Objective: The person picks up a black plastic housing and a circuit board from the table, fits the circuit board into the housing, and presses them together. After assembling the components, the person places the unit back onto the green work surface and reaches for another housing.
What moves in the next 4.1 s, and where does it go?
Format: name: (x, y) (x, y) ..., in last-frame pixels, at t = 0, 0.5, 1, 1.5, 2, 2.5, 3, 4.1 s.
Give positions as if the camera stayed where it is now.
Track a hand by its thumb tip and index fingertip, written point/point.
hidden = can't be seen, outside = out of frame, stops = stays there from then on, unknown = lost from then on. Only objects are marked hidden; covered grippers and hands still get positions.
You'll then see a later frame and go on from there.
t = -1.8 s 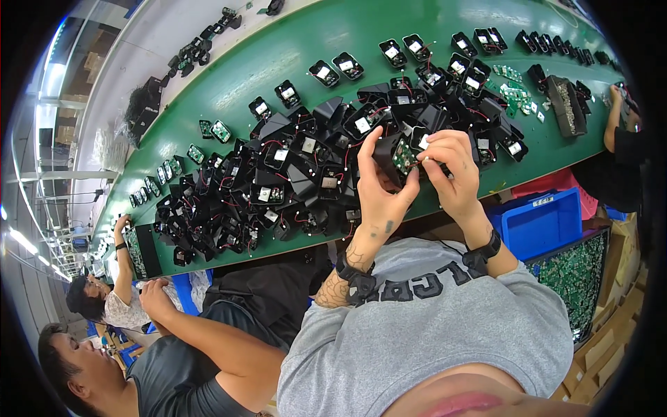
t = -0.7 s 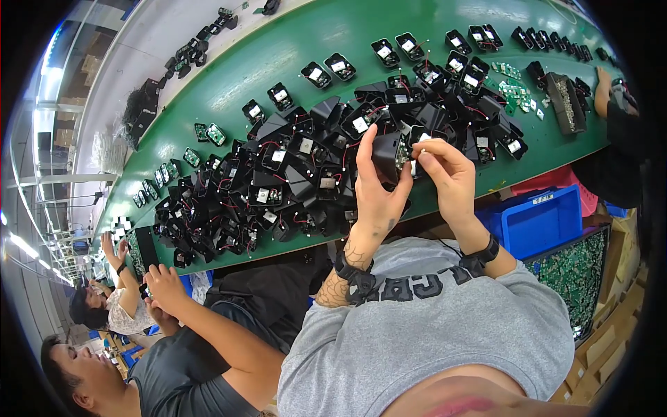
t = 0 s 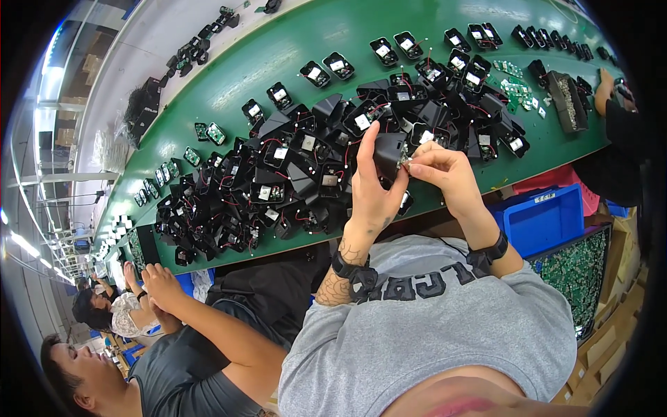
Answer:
black plastic housing: (391, 152) (399, 155) (405, 161) (401, 163) (390, 160) (396, 164) (394, 158) (407, 164)
green circuit board: (404, 154) (412, 159) (409, 159) (406, 159) (403, 159) (409, 163) (414, 167) (408, 164)
left hand: (404, 166)/(369, 124) (405, 174)/(383, 125) (403, 181)/(395, 134) (407, 179)/(390, 138) (410, 178)/(379, 129) (412, 185)/(389, 132) (405, 171)/(393, 137) (413, 181)/(405, 142)
right hand: (414, 172)/(412, 169) (414, 175)/(413, 170) (413, 176)/(413, 174) (413, 176)/(411, 168) (426, 161)/(423, 158) (418, 170)/(414, 167) (422, 173)/(421, 167) (421, 170)/(421, 147)

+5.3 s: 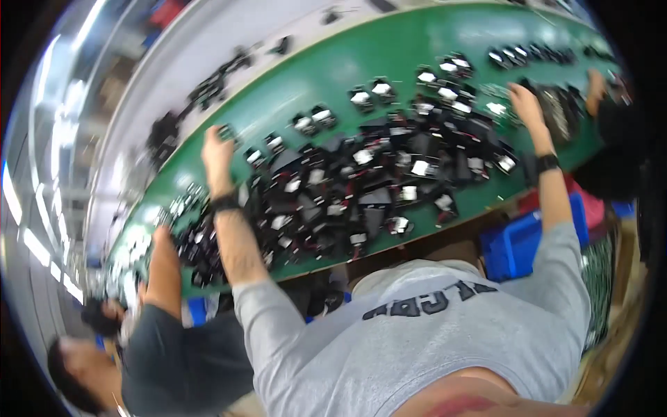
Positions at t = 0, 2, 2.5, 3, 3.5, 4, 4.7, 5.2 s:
black plastic housing: (225, 136) (237, 169) stops
green circuit board: (226, 134) (237, 168) stops
black plastic housing: (254, 157) (381, 195) (375, 191) (371, 185) (393, 173) (389, 176) (398, 176) (397, 175)
green circuit board: hidden hidden hidden (527, 106) (424, 165) (398, 179) (406, 177) (403, 175)
left hand: (227, 140)/(221, 126) (395, 211)/(380, 175) (379, 201)/(368, 171) (380, 198)/(358, 166) (415, 191)/(387, 153) (399, 182)/(379, 155) (407, 183)/(386, 156) (408, 183)/(388, 154)
right hand: (511, 92)/(513, 85) (416, 205)/(413, 196) (530, 125)/(531, 125) (530, 118)/(530, 117) (438, 176)/(443, 169) (426, 197)/(427, 187) (427, 184)/(427, 174) (417, 188)/(419, 183)

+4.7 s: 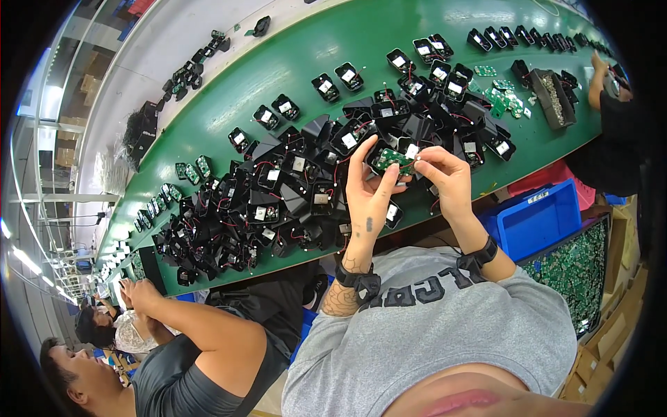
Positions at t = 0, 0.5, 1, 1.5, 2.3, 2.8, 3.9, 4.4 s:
black plastic housing: (386, 160) (384, 159) (381, 159) (380, 163) (396, 174) (387, 175) (385, 178) (387, 181)
green circuit board: (394, 161) (391, 158) (389, 159) (395, 161) (399, 165) (401, 168) (397, 173) (401, 175)
left hand: (396, 168)/(372, 138) (397, 168)/(375, 136) (390, 169)/(365, 139) (397, 175)/(382, 147) (403, 186)/(401, 156) (399, 180)/(389, 153) (398, 185)/(385, 154) (399, 187)/(388, 157)
right hand: (417, 167)/(417, 157) (407, 172)/(408, 167) (406, 171)/(407, 167) (404, 173)/(407, 175) (408, 173)/(410, 179) (409, 176)/(405, 178) (406, 179)/(401, 179) (406, 183)/(404, 184)

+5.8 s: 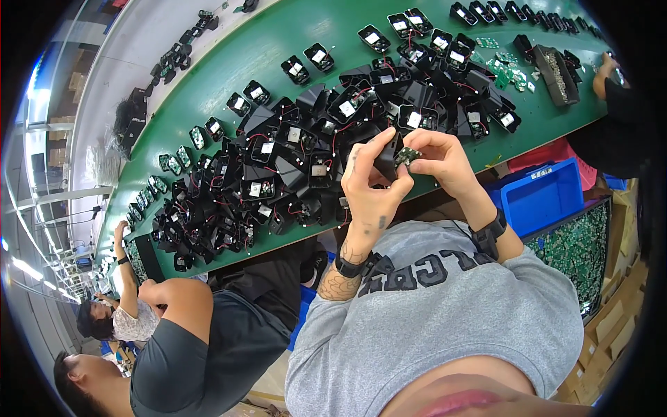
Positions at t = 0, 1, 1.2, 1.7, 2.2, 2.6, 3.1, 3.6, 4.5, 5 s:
black plastic housing: (390, 158) (390, 157) (389, 158) (392, 159) (395, 162) (397, 165) (400, 168) (397, 169) (387, 163) (385, 165)
green circuit board: (407, 156) (407, 151) (407, 151) (409, 152) (411, 153) hidden hidden hidden (398, 163) (395, 168)
left hand: (400, 169)/(386, 132) (398, 166)/(390, 131) (397, 168)/(391, 132) (404, 170)/(396, 131) (407, 171)/(400, 132) (408, 175)/(405, 138) (408, 180)/(411, 145) (405, 179)/(407, 146) (412, 178)/(381, 125) (405, 175)/(383, 137)
right hand: (412, 171)/(408, 154) (416, 167)/(420, 161) (417, 168)/(420, 160) (418, 169)/(422, 162) (417, 168)/(420, 159) (418, 168)/(419, 153) (420, 173)/(415, 156) (418, 176)/(414, 158) (422, 171)/(418, 160) (417, 175)/(415, 166)

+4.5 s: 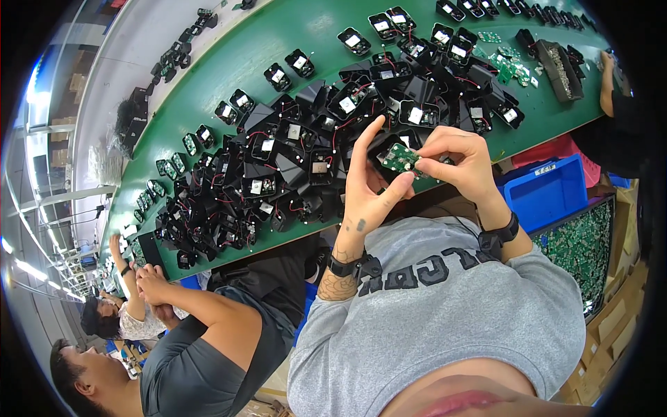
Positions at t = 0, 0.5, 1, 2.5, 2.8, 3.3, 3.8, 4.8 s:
black plastic housing: (389, 158) (388, 159) (392, 151) (400, 146) (382, 109) (301, 55) (290, 68) (290, 68)
green circuit board: (399, 158) (397, 163) (410, 141) (401, 146) (385, 108) (303, 53) (290, 67) (290, 67)
black plastic housing: (205, 137) (205, 137) (205, 137) (205, 137) (205, 137) (205, 137) (205, 137) (146, 62)
left hand: (412, 175)/(380, 121) (406, 171)/(383, 132) (401, 167)/(372, 112) (408, 162)/(395, 125) (390, 112)/(389, 78) (312, 59)/(300, 45) (188, 142)/(185, 143) (158, 77)/(146, 53)
right hand: (422, 167)/(418, 156) (418, 171)/(415, 162) (421, 149)/(417, 145) (410, 151)/(398, 120) (426, 119)/(418, 86) (531, 94)/(523, 83) (559, 117)/(558, 107) (526, 69)/(529, 68)

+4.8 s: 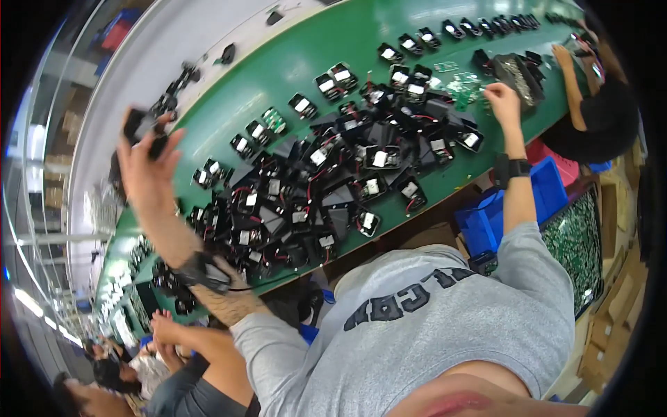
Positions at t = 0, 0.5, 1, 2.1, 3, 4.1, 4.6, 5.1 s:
black plastic housing: (145, 132) (334, 202) (355, 202) (346, 191) (358, 196) (369, 193) (375, 194) (376, 190)
green circuit board: hidden (402, 188) (370, 212) (346, 188) (367, 199) (367, 200) (368, 197) (369, 194)
left hand: (152, 139)/(140, 114) (330, 218)/(306, 174) (352, 221)/(328, 178) (351, 203)/(322, 177) (355, 216)/(357, 189) (362, 210)/(354, 174) (377, 210)/(359, 175) (369, 209)/(356, 169)
right hand: (486, 88)/(489, 86) (411, 171)/(398, 153) (370, 195)/(360, 186) (361, 202)/(353, 202) (368, 210)/(364, 202) (373, 197)/(381, 181) (370, 198)/(357, 170) (373, 199)/(358, 175)

